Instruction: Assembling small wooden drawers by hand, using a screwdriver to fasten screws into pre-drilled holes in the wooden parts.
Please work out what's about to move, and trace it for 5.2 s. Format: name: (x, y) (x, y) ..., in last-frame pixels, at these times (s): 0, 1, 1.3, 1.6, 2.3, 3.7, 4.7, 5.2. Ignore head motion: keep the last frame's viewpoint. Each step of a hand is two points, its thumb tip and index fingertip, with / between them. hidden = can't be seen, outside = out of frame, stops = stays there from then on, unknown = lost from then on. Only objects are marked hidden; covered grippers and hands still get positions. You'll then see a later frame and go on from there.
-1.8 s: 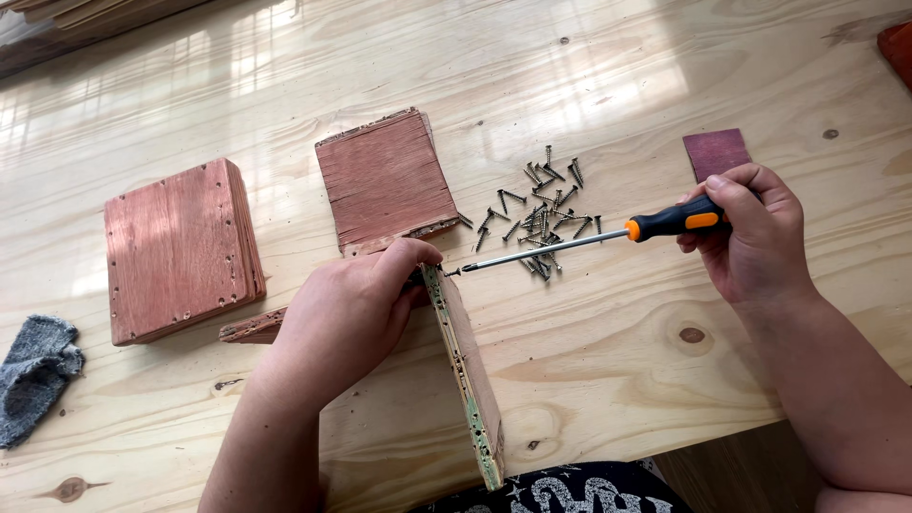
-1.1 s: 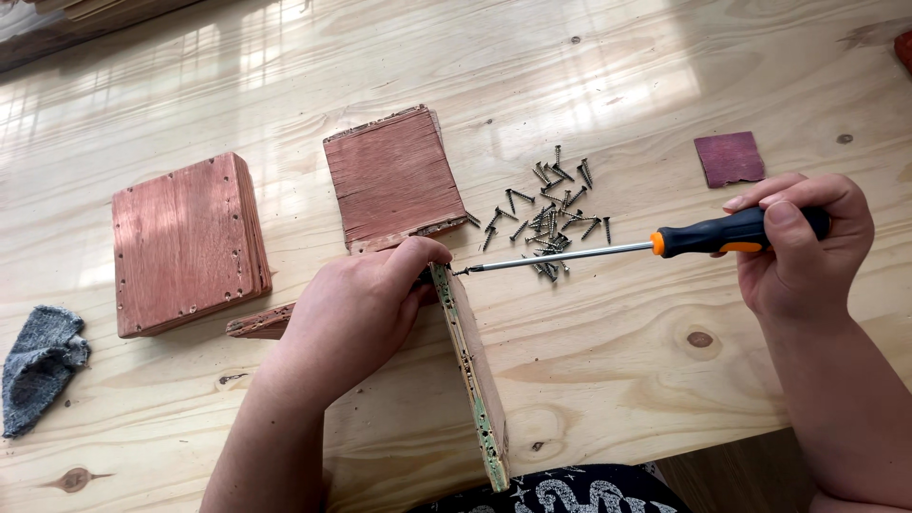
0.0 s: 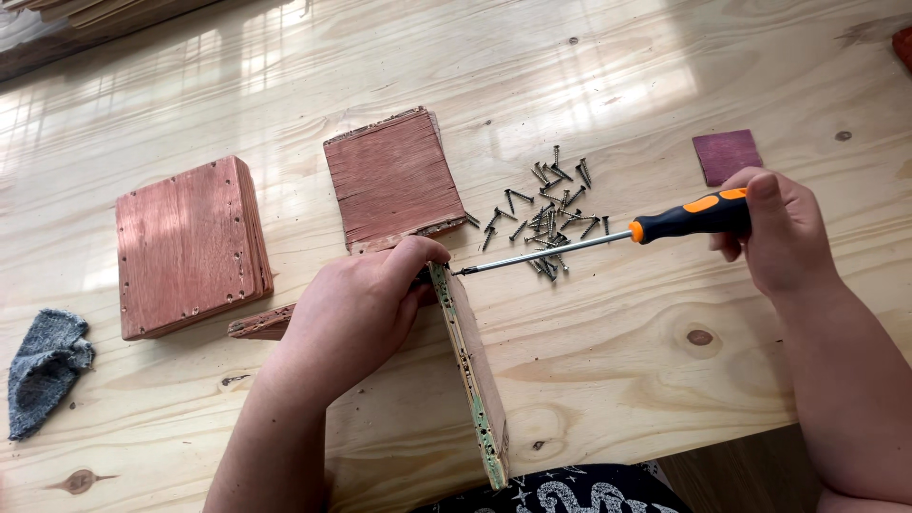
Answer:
black and orange screwdriver: (637, 231) (633, 220) (633, 221) (636, 226) (633, 226) (628, 228) (662, 187) (653, 153)
right hand: (762, 174)/(721, 197) (745, 195)/(721, 171) (750, 203)/(724, 172) (768, 186)/(726, 189) (768, 187)/(722, 185) (763, 201)/(722, 180) (772, 164)/(745, 171) (702, 207)/(714, 168)

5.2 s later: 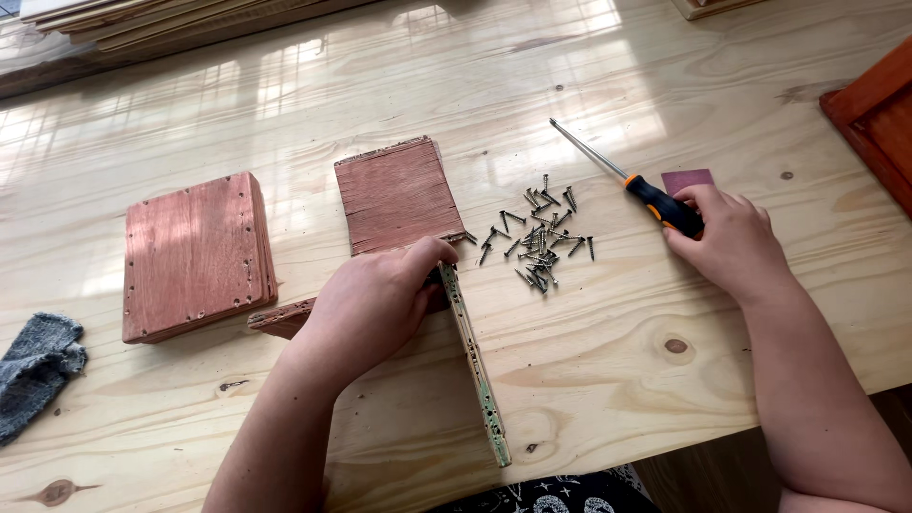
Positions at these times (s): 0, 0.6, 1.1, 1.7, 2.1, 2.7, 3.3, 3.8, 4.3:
reddish plywood panel: (284, 319) (280, 329) (284, 321) (283, 320) (289, 317) (284, 319) (366, 333) (262, 325) (269, 324)
left hand: (427, 291)/(446, 257) (427, 294)/(438, 261) (429, 293)/(441, 259) (425, 291)/(438, 261) (427, 293)/(442, 264) (428, 290)/(441, 263) (434, 306)/(440, 290) (444, 308)/(439, 295) (432, 306)/(435, 291)
right hand: (674, 230)/(683, 197) (572, 189)/(580, 188) (553, 200)/(552, 199) (572, 221)/(566, 213) (565, 215)/(569, 215) (476, 289)/(463, 289) stops

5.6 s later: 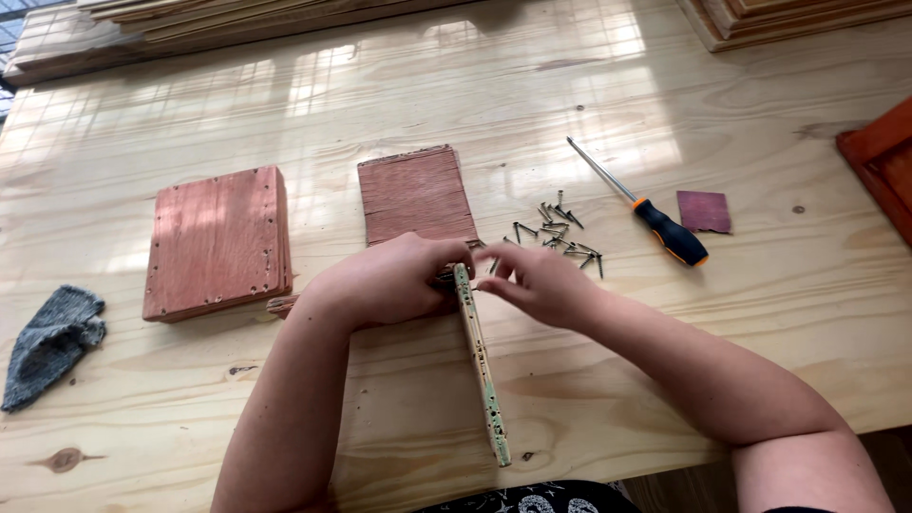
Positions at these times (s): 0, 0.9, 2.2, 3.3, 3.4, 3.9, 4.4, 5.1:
black and orange screwdriver: (638, 204) (683, 201) (614, 257) stops
reddish plywood panel: (282, 306) (292, 295) stops
right hand: (490, 276)/(484, 265) (800, 176)/(769, 196) (685, 216)/(678, 237) (686, 214)/(679, 235) (685, 219)/(669, 236) (673, 215)/(662, 240) (680, 225)/(663, 237) (680, 213)/(672, 241)

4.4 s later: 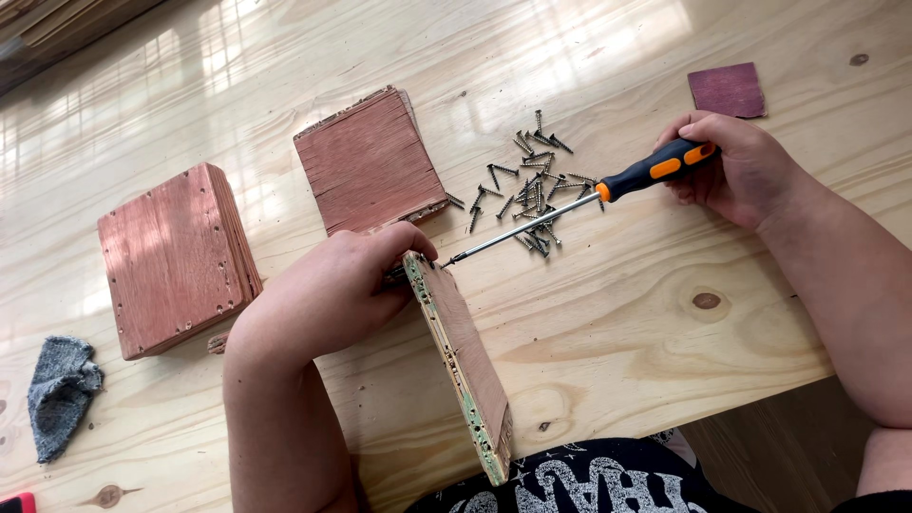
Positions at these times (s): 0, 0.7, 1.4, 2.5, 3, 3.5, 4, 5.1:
right hand: (686, 131)/(666, 151) (685, 112)/(678, 153) (695, 123)/(654, 143) (695, 99)/(667, 168) (695, 104)/(677, 151) (694, 134)/(674, 126) (688, 141)/(673, 124) (697, 125)/(665, 134)

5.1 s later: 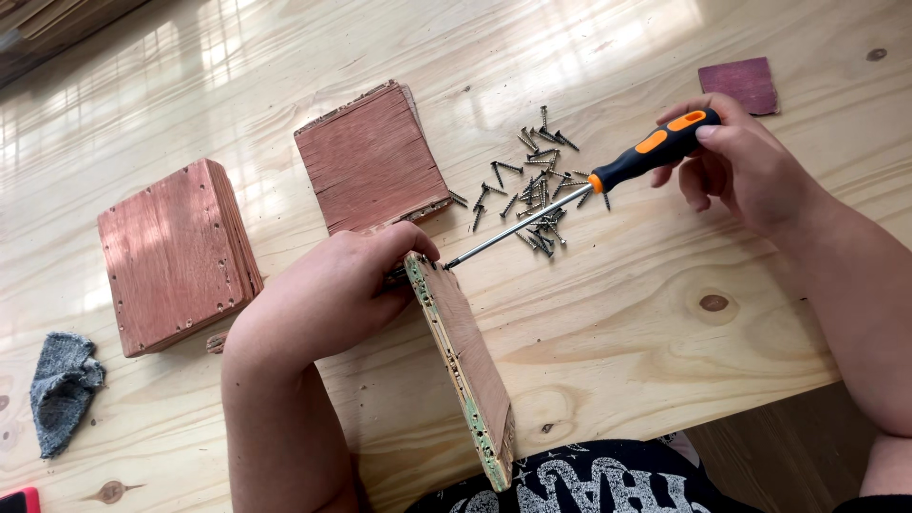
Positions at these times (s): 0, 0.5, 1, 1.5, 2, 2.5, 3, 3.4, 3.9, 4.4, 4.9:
black and orange screwdriver: (596, 182) (599, 188) (604, 195) (604, 192) (598, 185) (650, 119) (626, 88) (609, 109) stops
reddish plywood panel: (215, 343) (214, 345) (213, 345) (215, 344) (216, 345) (221, 350) (223, 353) (219, 355) (223, 361) (216, 361) (221, 348)
dark metal screw: hidden hidden hidden hidden hidden hidden hidden hidden hidden (555, 128) (467, 249)
left hand: (397, 291)/(428, 260) (399, 290)/(428, 260) (397, 290)/(429, 260) (400, 289)/(429, 260) (401, 290)/(430, 260) (399, 296)/(429, 264) (406, 297)/(430, 271) (415, 300)/(418, 269) (416, 309)/(415, 274) (413, 307)/(406, 279) (412, 294)/(417, 257)
right hand: (707, 122)/(674, 131) (692, 121)/(663, 110) (697, 114)/(694, 171) (725, 105)/(690, 165) (697, 126)/(673, 138) (760, 86)/(738, 82) (703, 123)/(717, 78) (663, 163)/(674, 119) (563, 151)/(565, 133) (566, 140)/(573, 133) (479, 247)/(469, 234)

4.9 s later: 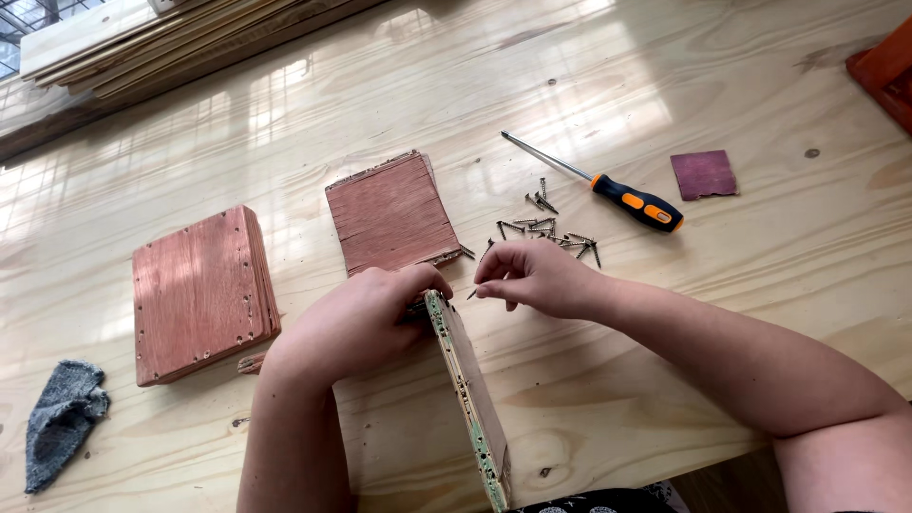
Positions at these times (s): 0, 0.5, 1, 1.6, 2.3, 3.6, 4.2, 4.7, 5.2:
black and orange screwdriver: (596, 182) (596, 182) (596, 182) (596, 182) (596, 182) (691, 177) (617, 249) (622, 250) (612, 248)
dark metal screw: (472, 294) (462, 307) (464, 308) hidden hidden (458, 310) (470, 311) stops
right hand: (482, 292)/(474, 281) (476, 301)/(473, 299) (473, 303)/(468, 299) (464, 314)/(478, 309) (465, 314)/(479, 310) (785, 146)/(761, 160) (689, 200)/(667, 216) (710, 209)/(685, 203) (683, 195)/(660, 210)

